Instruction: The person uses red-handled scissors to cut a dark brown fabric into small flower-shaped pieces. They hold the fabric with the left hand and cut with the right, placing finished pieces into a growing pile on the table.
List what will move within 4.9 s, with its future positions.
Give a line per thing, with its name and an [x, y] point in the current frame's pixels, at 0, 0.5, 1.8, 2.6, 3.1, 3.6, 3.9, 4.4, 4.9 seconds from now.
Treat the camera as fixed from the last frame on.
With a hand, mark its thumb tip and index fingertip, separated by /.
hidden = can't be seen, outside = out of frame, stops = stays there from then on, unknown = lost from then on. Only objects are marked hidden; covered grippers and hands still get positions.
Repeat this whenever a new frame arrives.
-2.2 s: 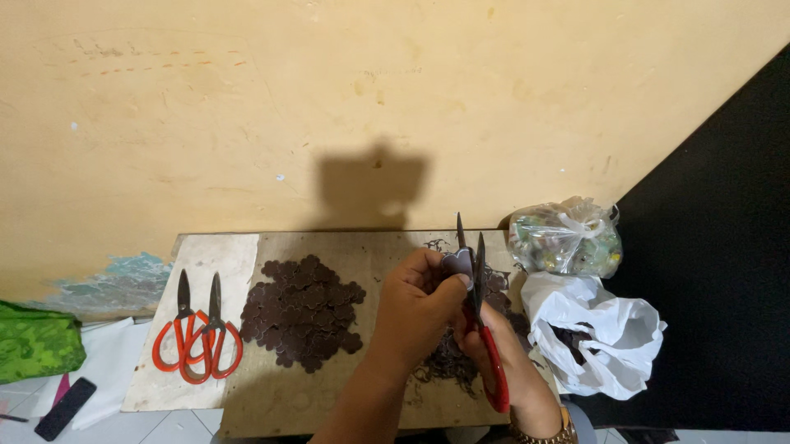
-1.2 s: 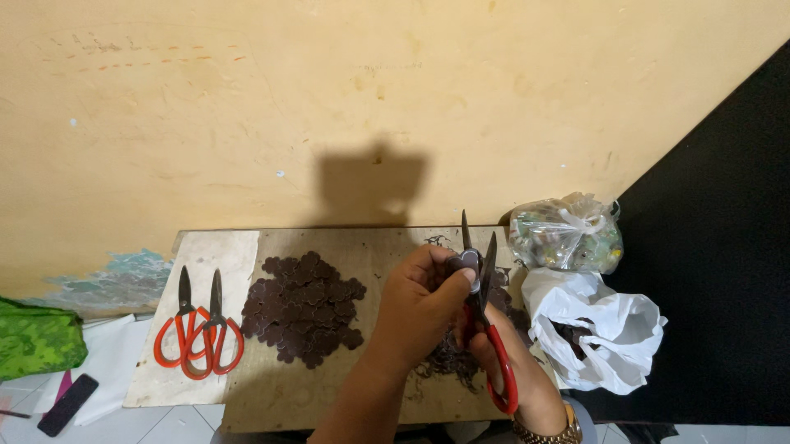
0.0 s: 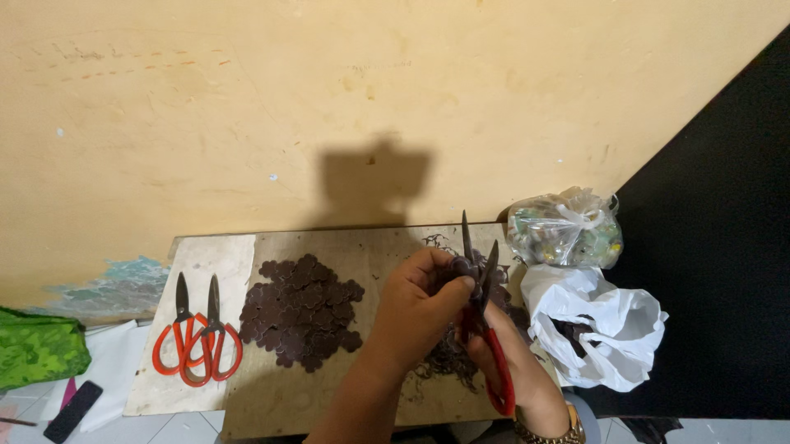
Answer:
left hand: [465, 282]/[462, 276] [466, 282]/[466, 278] [480, 288]/[474, 291] [470, 276]/[472, 276] [466, 273]/[464, 274] [463, 268]/[463, 271] [463, 269]/[460, 274] stops
right hand: [474, 339]/[454, 297] [482, 344]/[455, 312] [495, 335]/[459, 316] [490, 327]/[466, 326] [480, 318]/[464, 323] [476, 322]/[465, 330] [473, 329]/[460, 322] [472, 319]/[465, 333] [471, 328]/[463, 322]

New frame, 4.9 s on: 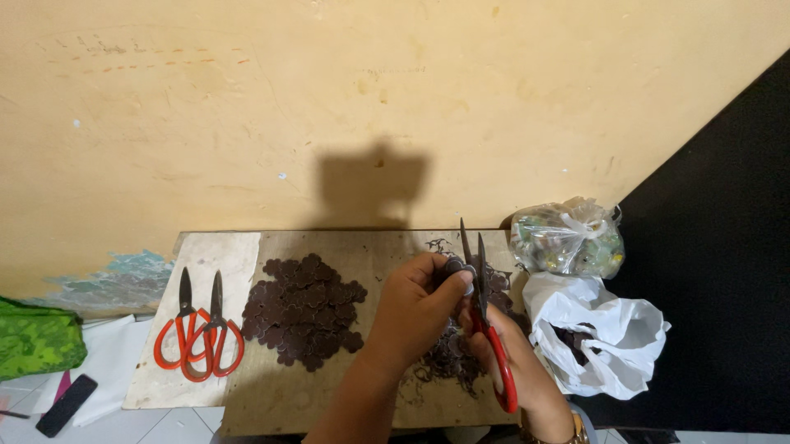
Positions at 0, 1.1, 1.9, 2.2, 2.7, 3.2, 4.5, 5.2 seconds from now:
left hand: [466, 275]/[462, 280] [465, 279]/[463, 274] [463, 282]/[462, 282] [463, 281]/[461, 282] [464, 281]/[461, 284] [464, 278]/[463, 279] [468, 295]/[444, 275] [462, 295]/[435, 282]
right hand: [473, 333]/[464, 327] [479, 324]/[468, 328] [477, 339]/[466, 341] [479, 331]/[470, 346] [479, 341]/[467, 338] [480, 332]/[471, 337] [479, 360]/[464, 335] [475, 355]/[463, 338]

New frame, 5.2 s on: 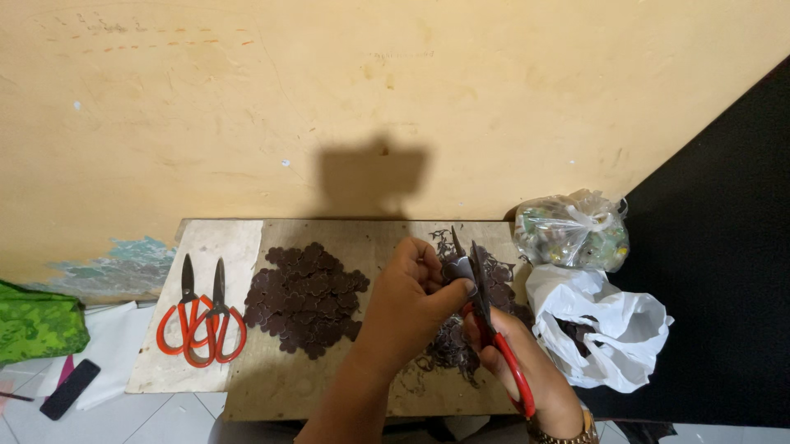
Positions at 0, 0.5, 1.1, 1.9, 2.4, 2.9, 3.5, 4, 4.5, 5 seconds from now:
red-handled scissors: [483, 316] [486, 319] [497, 316] [496, 311] [573, 313] [547, 300] [494, 316] [485, 318] stops
brown fabric flower piece: [458, 270] [468, 277] [481, 280] [475, 275] [492, 302] [477, 278] [475, 274] [469, 275] [473, 276] [474, 281]
left hand: [466, 285]/[439, 272] [474, 293]/[452, 271] [473, 287]/[474, 287] [473, 278]/[465, 270] [484, 299]/[485, 290] [480, 284]/[479, 277] [477, 281]/[473, 276] [470, 286]/[469, 281] [474, 287]/[473, 281] [471, 289]/[470, 287]
right hand: [477, 345]/[465, 329] [492, 355]/[465, 329] [510, 350]/[464, 309] [503, 345]/[465, 317] [507, 310]/[527, 312] [502, 311]/[506, 321] [465, 353]/[465, 327] [467, 360]/[462, 334] [465, 356]/[463, 334] [479, 342]/[457, 327]

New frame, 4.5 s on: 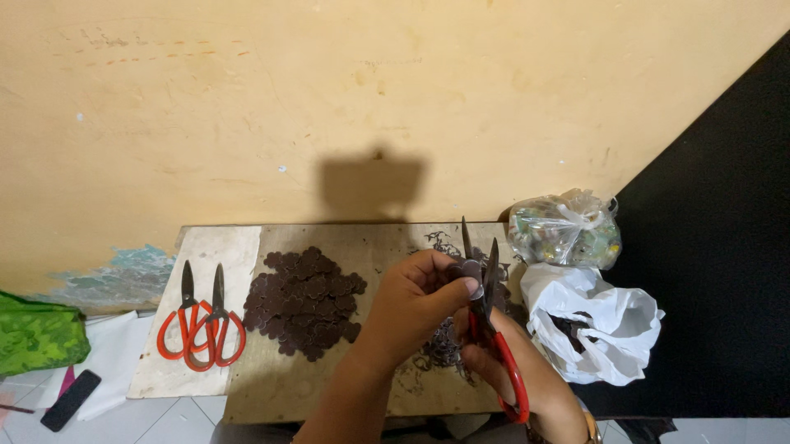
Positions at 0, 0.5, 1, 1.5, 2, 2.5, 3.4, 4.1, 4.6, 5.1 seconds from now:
brown fabric flower piece: [467, 274] [469, 280] [467, 279] [465, 278] [464, 271] [454, 267] stops
left hand: [468, 285]/[467, 279] [466, 288]/[465, 286] [466, 289]/[460, 291] [462, 289]/[458, 290] [463, 279]/[460, 281] [460, 270]/[460, 269] [459, 274]/[458, 275] stops
right hand: [462, 354]/[459, 333] [475, 339]/[454, 326] [477, 333]/[451, 326] [478, 328]/[465, 338] [481, 320]/[465, 333] [474, 317]/[458, 317] [473, 321]/[466, 332] [471, 331]/[462, 333] [470, 322]/[465, 332] [471, 330]/[459, 331]

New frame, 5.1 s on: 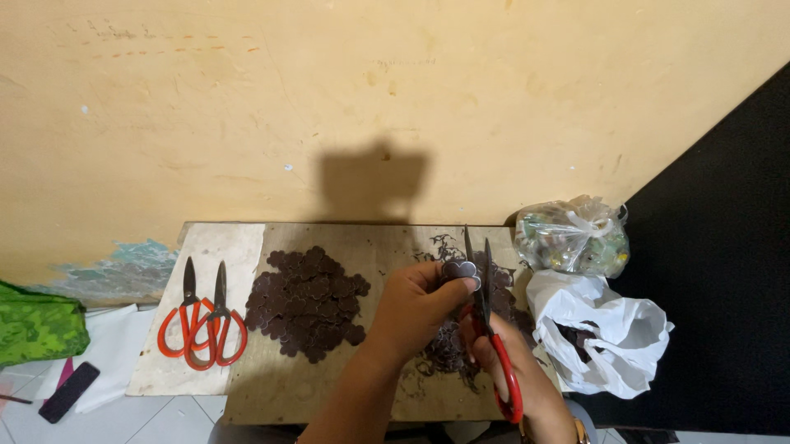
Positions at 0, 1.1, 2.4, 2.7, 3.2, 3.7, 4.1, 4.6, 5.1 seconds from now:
brown fabric flower piece: [460, 273] [468, 268] [464, 268] [467, 267] [471, 269] [472, 269] [479, 270] stops
right hand: [476, 337]/[463, 336] [481, 333]/[464, 334] [477, 339]/[471, 341] [488, 335]/[469, 341] [487, 341]/[467, 339] [491, 340]/[470, 343] [491, 345]/[470, 332] [482, 343]/[474, 339] [494, 349]/[468, 332]

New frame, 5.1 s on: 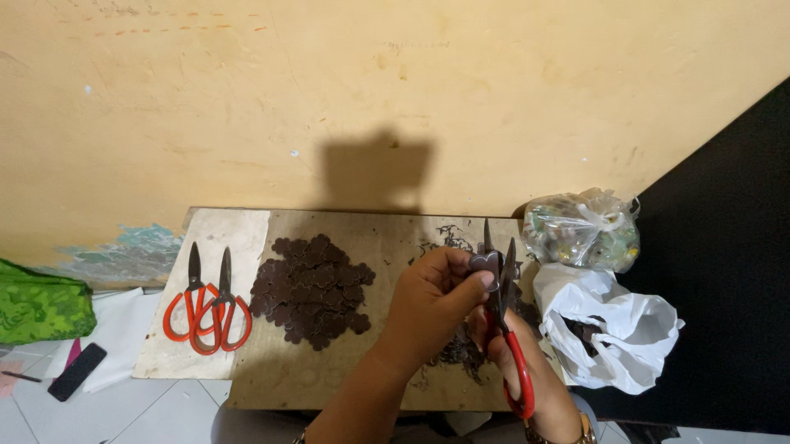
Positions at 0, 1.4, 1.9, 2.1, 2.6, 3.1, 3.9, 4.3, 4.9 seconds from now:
brown fabric flower piece: [484, 265] [491, 282] [479, 272] [477, 272] [473, 277] [465, 265] [470, 267] [475, 267] [469, 260]
left hand: [485, 279]/[479, 274] [491, 293]/[485, 294] [484, 276]/[482, 277] [481, 279]/[480, 273] [476, 279]/[476, 282] [470, 277]/[472, 252] [478, 278]/[476, 274] [479, 278]/[477, 272] [472, 273]/[466, 253]
right hand: [499, 342]/[472, 324] [502, 334]/[471, 325] [497, 329]/[476, 337] [486, 324]/[477, 333] [495, 339]/[466, 328] [484, 333]/[473, 329] [475, 340]/[469, 331] [489, 334]/[466, 335] [488, 330]/[470, 338]

